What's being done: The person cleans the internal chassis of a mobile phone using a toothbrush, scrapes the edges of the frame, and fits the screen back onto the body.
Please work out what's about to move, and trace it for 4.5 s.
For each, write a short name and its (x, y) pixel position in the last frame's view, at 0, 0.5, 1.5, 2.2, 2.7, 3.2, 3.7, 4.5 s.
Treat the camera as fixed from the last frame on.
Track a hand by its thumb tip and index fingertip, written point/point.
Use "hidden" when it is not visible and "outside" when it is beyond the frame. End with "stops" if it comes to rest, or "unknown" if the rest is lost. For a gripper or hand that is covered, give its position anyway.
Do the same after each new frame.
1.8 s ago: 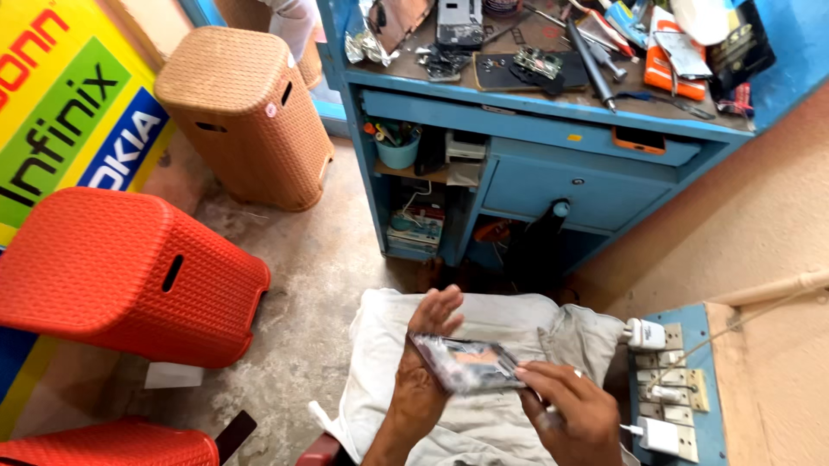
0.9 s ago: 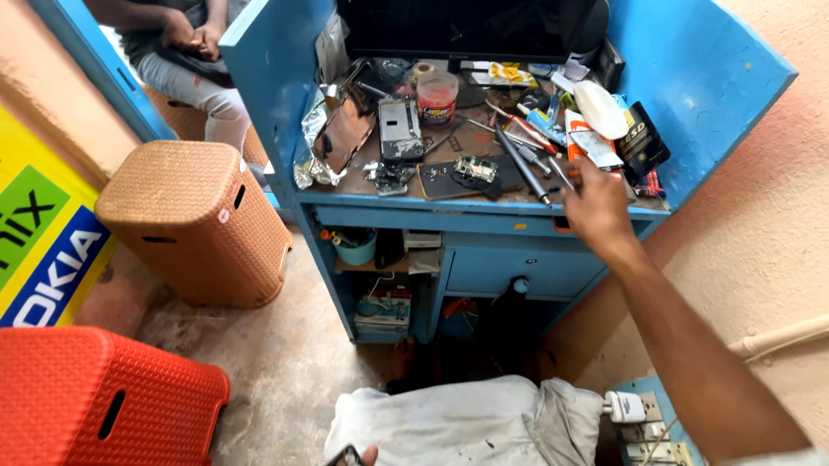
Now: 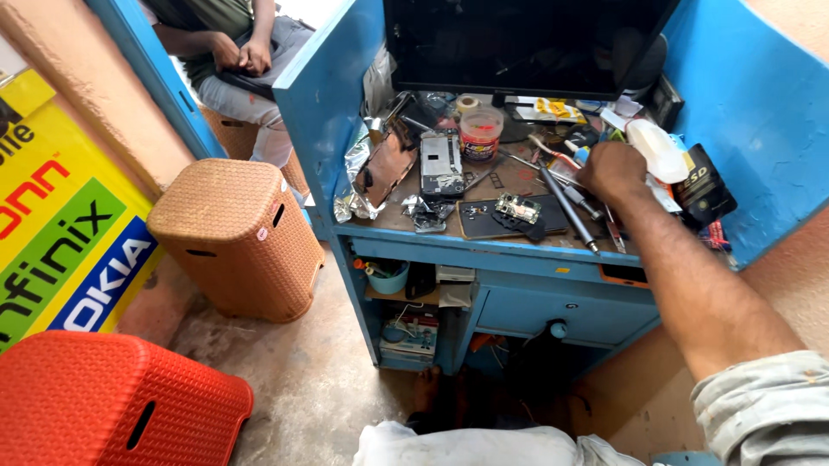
orange and white toothbrush: (565, 159) (624, 278) outside outside outside outside outside outside
left hand: (416, 449)/(413, 397) outside/(414, 425) outside/(364, 433) outside/(365, 462) outside/(318, 462) outside outside/(359, 460) outside/(314, 433)
right hand: (579, 172)/(601, 164) (624, 313)/(611, 310) outside outside outside outside outside outside

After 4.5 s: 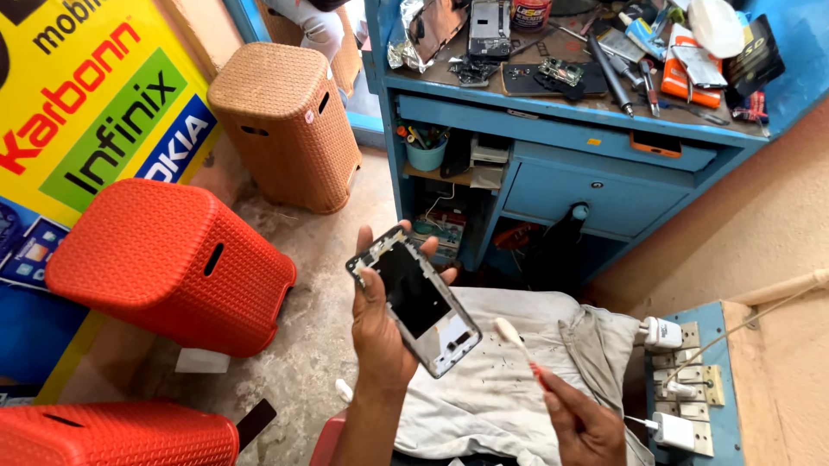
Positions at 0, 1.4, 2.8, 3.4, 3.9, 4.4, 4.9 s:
phone chassis frame: (413, 300) (432, 312) (448, 332) (411, 296) stops
orange and white toothbrush: (534, 366) (448, 313) (459, 294) (474, 397) (443, 352) (489, 365) (544, 353)
left hand: (365, 275)/(369, 228) (375, 302)/(403, 233) (383, 289)/(433, 244) (340, 264)/(376, 216) (357, 267)/(385, 219) (347, 259)/(376, 215) (356, 256)/(383, 214)
right hand: (543, 399)/(538, 375) (468, 338)/(459, 306) (482, 324)/(470, 291) (501, 422)/(495, 395) (476, 373)/(464, 343) (516, 393)/(506, 367) (549, 380)/(543, 363)

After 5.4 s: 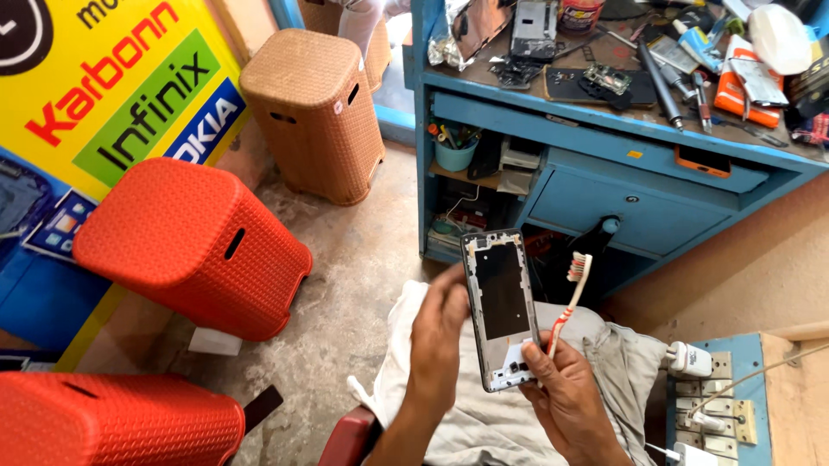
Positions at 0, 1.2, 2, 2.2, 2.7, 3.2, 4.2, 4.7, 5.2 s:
phone chassis frame: (501, 309) (514, 314) (523, 315) (520, 319) (534, 310) (524, 321) (534, 312) (523, 336) (544, 357)
orange and white toothbrush: (566, 312) (582, 365) (595, 355) (591, 357) (604, 335) (594, 340) (597, 335) (644, 358) (605, 368)
left hand: (458, 291)/(469, 267) (483, 332)/(474, 333) (488, 325)/(481, 323) (488, 327)/(474, 331) (466, 368)/(461, 381) (499, 324)/(504, 307) (500, 360)/(509, 340) (498, 349)/(501, 340) (505, 365)/(515, 350)
right hand: (533, 348)/(526, 345) (526, 370)/(540, 367) (537, 370)/(536, 364) (535, 372)/(535, 366) (554, 357)/(547, 356) (548, 365)/(542, 361) (552, 359)/(549, 354) (591, 358)/(593, 351) (557, 362)/(560, 347)

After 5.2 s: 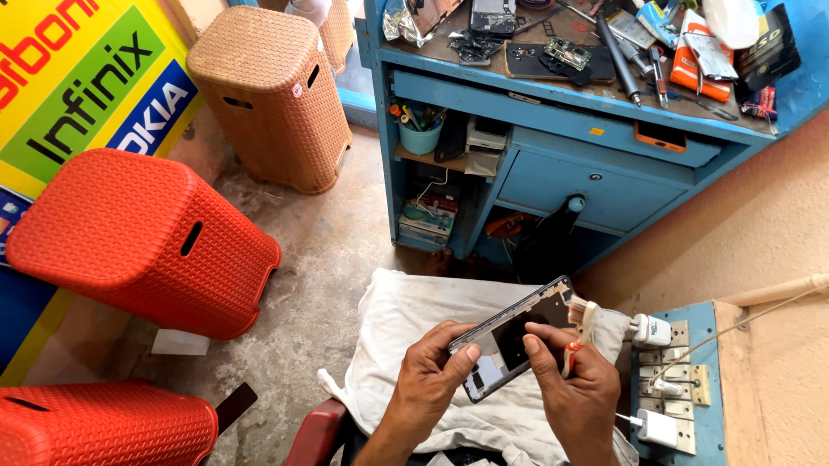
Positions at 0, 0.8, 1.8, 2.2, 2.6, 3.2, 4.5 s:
phone chassis frame: (516, 338) (511, 339) (512, 326) (511, 327) (504, 320) (502, 320) (518, 332)
orange and white toothbrush: (575, 344) (512, 354) (544, 331) (538, 331) (530, 334) (524, 329) (602, 325)
left hand: (477, 349)/(487, 332) (473, 346)/(482, 332) (485, 352)/(486, 331) (481, 355)/(482, 333) (481, 355)/(480, 332) (476, 350)/(476, 328) (465, 336)/(485, 332)
right hand: (529, 342)/(531, 326) (486, 350)/(490, 330) (499, 337)/(505, 320) (495, 337)/(501, 322) (489, 342)/(494, 331) (485, 341)/(490, 327) (538, 341)/(546, 330)

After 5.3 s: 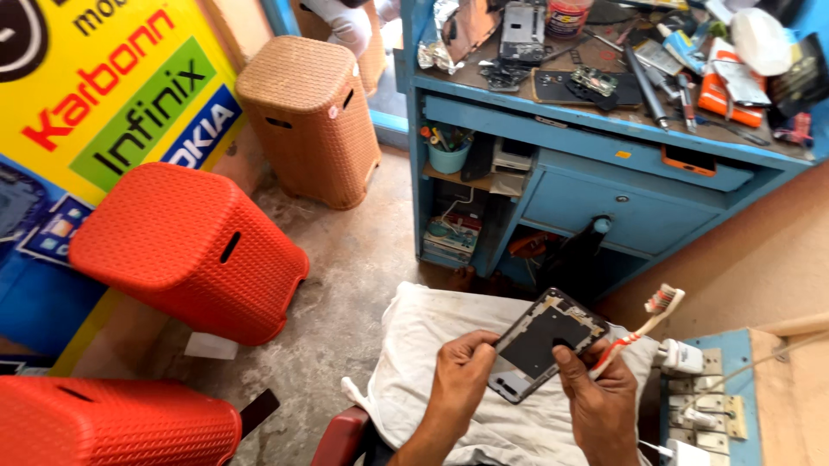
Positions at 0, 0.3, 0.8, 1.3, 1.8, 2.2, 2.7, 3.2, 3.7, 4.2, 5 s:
phone chassis frame: (543, 346) (543, 342) (546, 343) (553, 341) (554, 343) (555, 341) (558, 348) (557, 354) (555, 356) (556, 357) (525, 343)
orange and white toothbrush: (628, 339) (631, 323) (637, 328) (641, 323) (644, 325) (650, 330) (654, 333) (651, 338) (651, 335) (655, 332) (623, 327)
left hand: (491, 348)/(509, 344) (481, 375)/(505, 341) (489, 357)/(510, 341) (469, 358)/(480, 353) (486, 361)/(491, 362) (454, 341)/(453, 346) (534, 322)/(539, 321) (522, 332)/(536, 327) (538, 344)/(543, 327) (528, 350)/(547, 322) (506, 327)/(513, 311)
right hand: (563, 352)/(569, 345) (574, 342)/(579, 336) (573, 345)/(580, 341) (589, 338)/(588, 336) (587, 341)/(588, 339) (588, 344)/(592, 347) (585, 352)/(590, 341) (575, 356)/(579, 341) (582, 354)/(585, 349) (591, 350)/(593, 351) (572, 357)/(558, 346)

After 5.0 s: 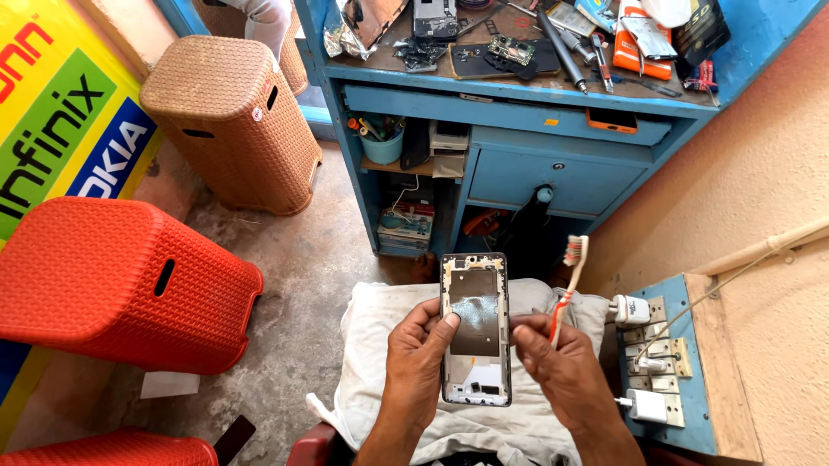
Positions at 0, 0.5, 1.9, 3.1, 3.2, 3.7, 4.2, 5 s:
phone chassis frame: (475, 329) (479, 335) (465, 347) (432, 321) (411, 295) (384, 277) (389, 276) (391, 280)
orange and white toothbrush: (566, 296) (546, 293) (532, 293) (494, 306) (480, 367) (512, 330) (503, 315) (514, 305)
left hand: (454, 317)/(461, 299) (472, 332)/(468, 313) (445, 340)/(451, 313) (406, 317)/(411, 292) (386, 294)/(388, 269) (354, 285)/(359, 262) (363, 288)/(364, 263) (374, 303)/(372, 282)
right hand: (523, 334)/(510, 325) (504, 331)/(515, 310) (541, 297)/(540, 275) (507, 323)/(506, 303) (490, 374)/(485, 362) (515, 341)/(513, 329) (464, 336)/(457, 337) (477, 335)/(480, 352)

